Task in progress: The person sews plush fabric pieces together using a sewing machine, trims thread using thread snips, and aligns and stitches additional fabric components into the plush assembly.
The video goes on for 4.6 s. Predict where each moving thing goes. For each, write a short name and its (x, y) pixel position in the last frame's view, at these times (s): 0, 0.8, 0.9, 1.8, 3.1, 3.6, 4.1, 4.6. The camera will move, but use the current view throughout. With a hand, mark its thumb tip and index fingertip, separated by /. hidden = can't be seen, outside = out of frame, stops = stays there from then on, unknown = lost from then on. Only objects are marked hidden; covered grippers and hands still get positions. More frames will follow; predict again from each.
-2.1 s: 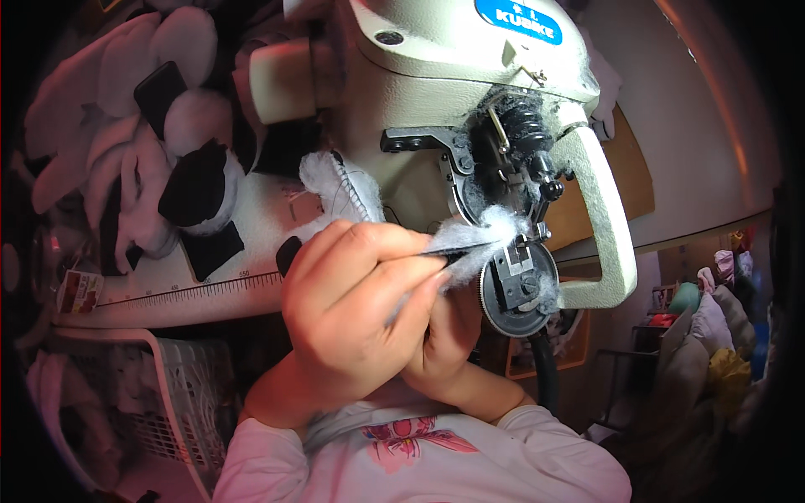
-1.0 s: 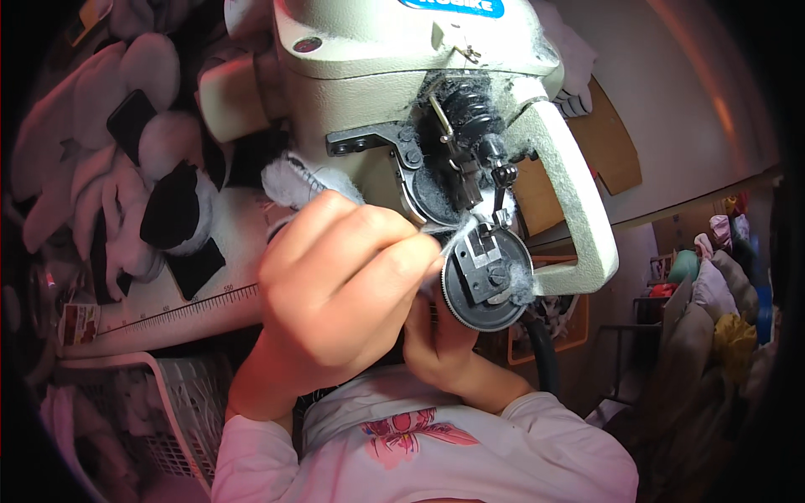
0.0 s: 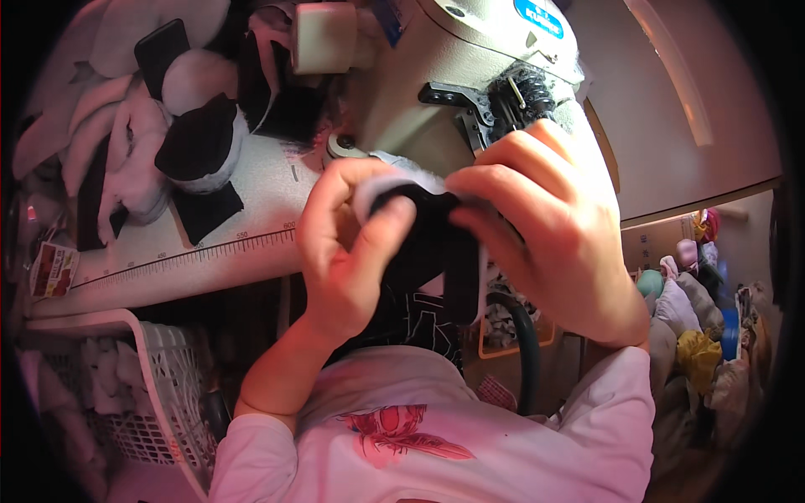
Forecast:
black and white fleece glove: (421, 226) (426, 219) (424, 221) (401, 222) (444, 246) (453, 230) (455, 234) (462, 228)
left hand: (411, 192)/(404, 183) (392, 184)/(396, 203) (383, 187)/(394, 205) (364, 238)/(397, 224) (417, 258)/(426, 101) (423, 214)/(427, 194) (438, 218)/(437, 184) (436, 194)/(440, 177)
right hand: (484, 212)/(478, 178) (507, 258)/(478, 223) (497, 246)/(471, 219) (440, 236)/(451, 226) (443, 211)/(443, 188) (490, 196)/(489, 168) (499, 203)/(502, 188) (513, 172)/(515, 157)

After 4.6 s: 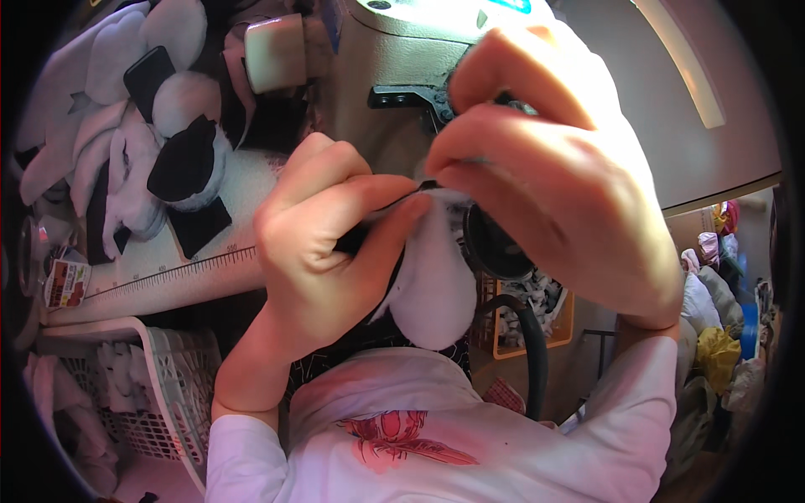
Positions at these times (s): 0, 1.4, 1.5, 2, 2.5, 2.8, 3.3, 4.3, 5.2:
black and white fleece glove: (421, 245) (441, 211) (442, 212) (446, 207) (447, 205) (452, 200) (452, 200) (453, 201) (425, 207)
left hand: (403, 205)/(402, 189) (402, 244)/(393, 183) (408, 244)/(400, 188) (449, 212)/(438, 198) (450, 216)/(446, 198) (426, 213)/(441, 193) (447, 217)/(446, 192) (444, 206)/(444, 204) (407, 242)/(411, 223)
right hand: (475, 179)/(471, 164) (470, 290)/(470, 264) (475, 293)/(474, 265) (529, 289)/(515, 274) (467, 231)/(478, 191) (457, 239)/(460, 213) (435, 246)/(450, 215) (407, 283)/(435, 225) (413, 276)/(417, 234)

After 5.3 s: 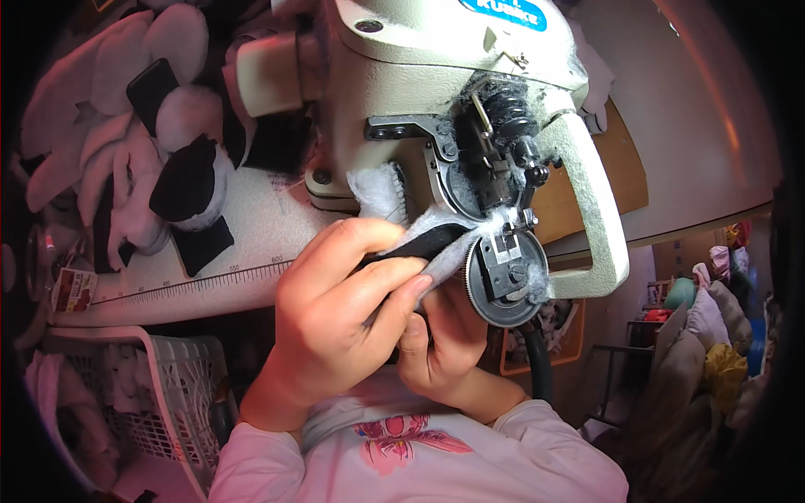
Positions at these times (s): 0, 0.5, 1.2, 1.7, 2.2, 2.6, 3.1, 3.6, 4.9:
black and white fleece glove: (425, 241) (413, 256) (444, 283) (386, 273) (381, 297) (380, 309) (381, 320) (378, 311) (416, 318)
left hand: (410, 280)/(407, 265) (396, 253)/(384, 242) (432, 252)/(446, 236) (402, 293)/(379, 252) (377, 228)/(372, 236) (360, 239)/(356, 257) (354, 263)/(345, 264) (368, 290)/(339, 285) (396, 260)/(405, 244)
right hand: (408, 313)/(416, 266) (376, 360)/(409, 282) (415, 329)/(446, 266) (445, 304)/(439, 279) (420, 314)/(412, 272) (451, 297)/(395, 275) (425, 290)/(411, 276) (436, 284)/(419, 266) (472, 254)/(465, 245)

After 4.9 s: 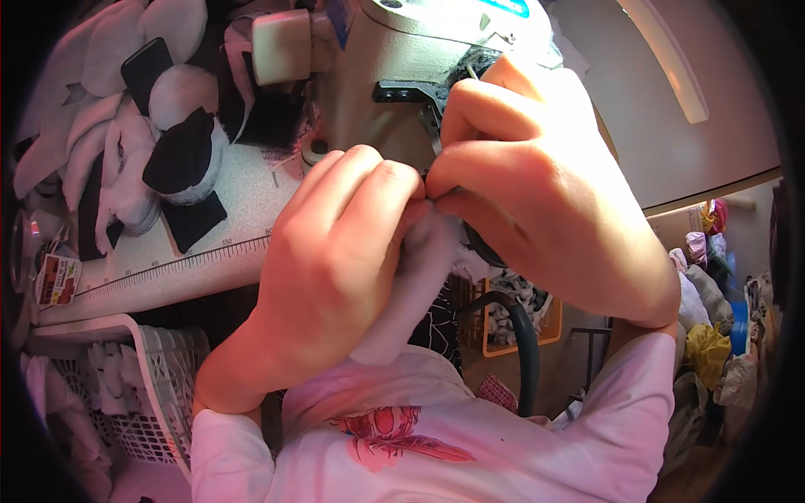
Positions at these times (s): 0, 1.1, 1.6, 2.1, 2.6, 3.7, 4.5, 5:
black and white fleece glove: (421, 264) (431, 247) (441, 211) (420, 205) (423, 198) (432, 202) (432, 197) (406, 214)
left hand: (400, 211)/(410, 192) (441, 194)/(436, 185) (435, 191)/(443, 183) (400, 220)/(332, 152) (423, 208)/(407, 186) (433, 210)/(425, 189) (416, 199)/(423, 190) (416, 209)/(417, 183)
right hand: (468, 204)/(464, 192) (611, 242)/(598, 225) (417, 263)/(421, 241) (471, 269)/(484, 256) (476, 273)/(488, 259) (438, 224)/(440, 210) (405, 236)/(429, 217) (401, 235)/(429, 220)

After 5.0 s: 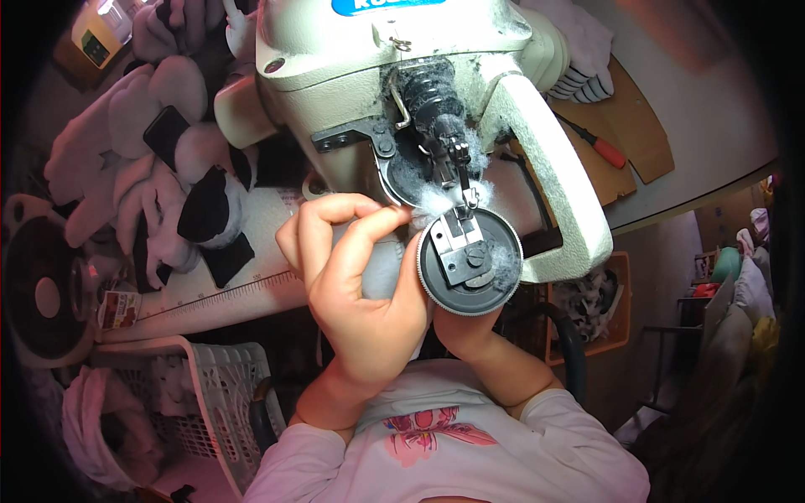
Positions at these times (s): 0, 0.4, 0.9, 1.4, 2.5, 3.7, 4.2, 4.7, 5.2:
black and white fleece glove: (402, 245) (397, 275) (431, 329) (406, 348) (418, 340) (392, 339) (346, 290) (346, 297) (325, 312)
left hand: (406, 242)/(397, 218) (365, 267)/(355, 234) (423, 316)/(412, 295) (380, 306)/(377, 294) (384, 288)/(391, 291) (332, 253)/(334, 274) (406, 353)/(319, 325) (364, 346)/(355, 347) (326, 316)/(279, 321)
right hand: (408, 264)/(436, 246) (428, 256)/(439, 222) (445, 335)/(451, 325) (426, 341)/(432, 288) (447, 375)/(441, 315) (449, 370)/(431, 330) (366, 311)/(383, 297) (368, 287)/(360, 259) (358, 321)/(356, 306)

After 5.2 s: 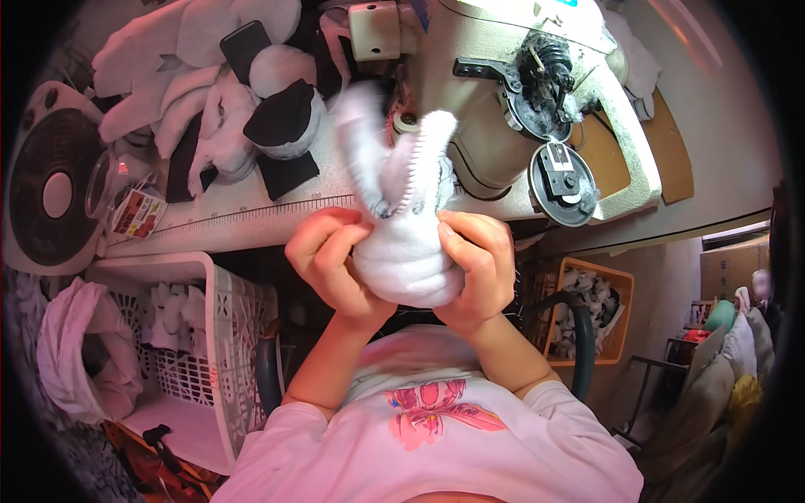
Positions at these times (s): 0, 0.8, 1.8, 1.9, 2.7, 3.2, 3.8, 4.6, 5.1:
black and white fleece glove: (405, 226) (438, 285) (442, 264) (448, 264) (464, 279) (457, 266) (484, 282) (450, 282) (432, 265)
left hand: (401, 233)/(356, 226) (395, 254)/(422, 255) (419, 262)/(417, 240) (424, 271)/(425, 254) (435, 272)/(443, 253) (444, 244)/(438, 245) (467, 289)/(444, 283) (409, 250)/(417, 256) (420, 272)/(380, 235)
right hand: (430, 244)/(443, 221) (476, 260)/(467, 256) (447, 269)/(452, 249) (450, 259)/(460, 251) (482, 294)/(466, 208) (458, 290)/(466, 219) (461, 268)/(505, 220) (505, 259)/(501, 251) (463, 267)/(475, 244)

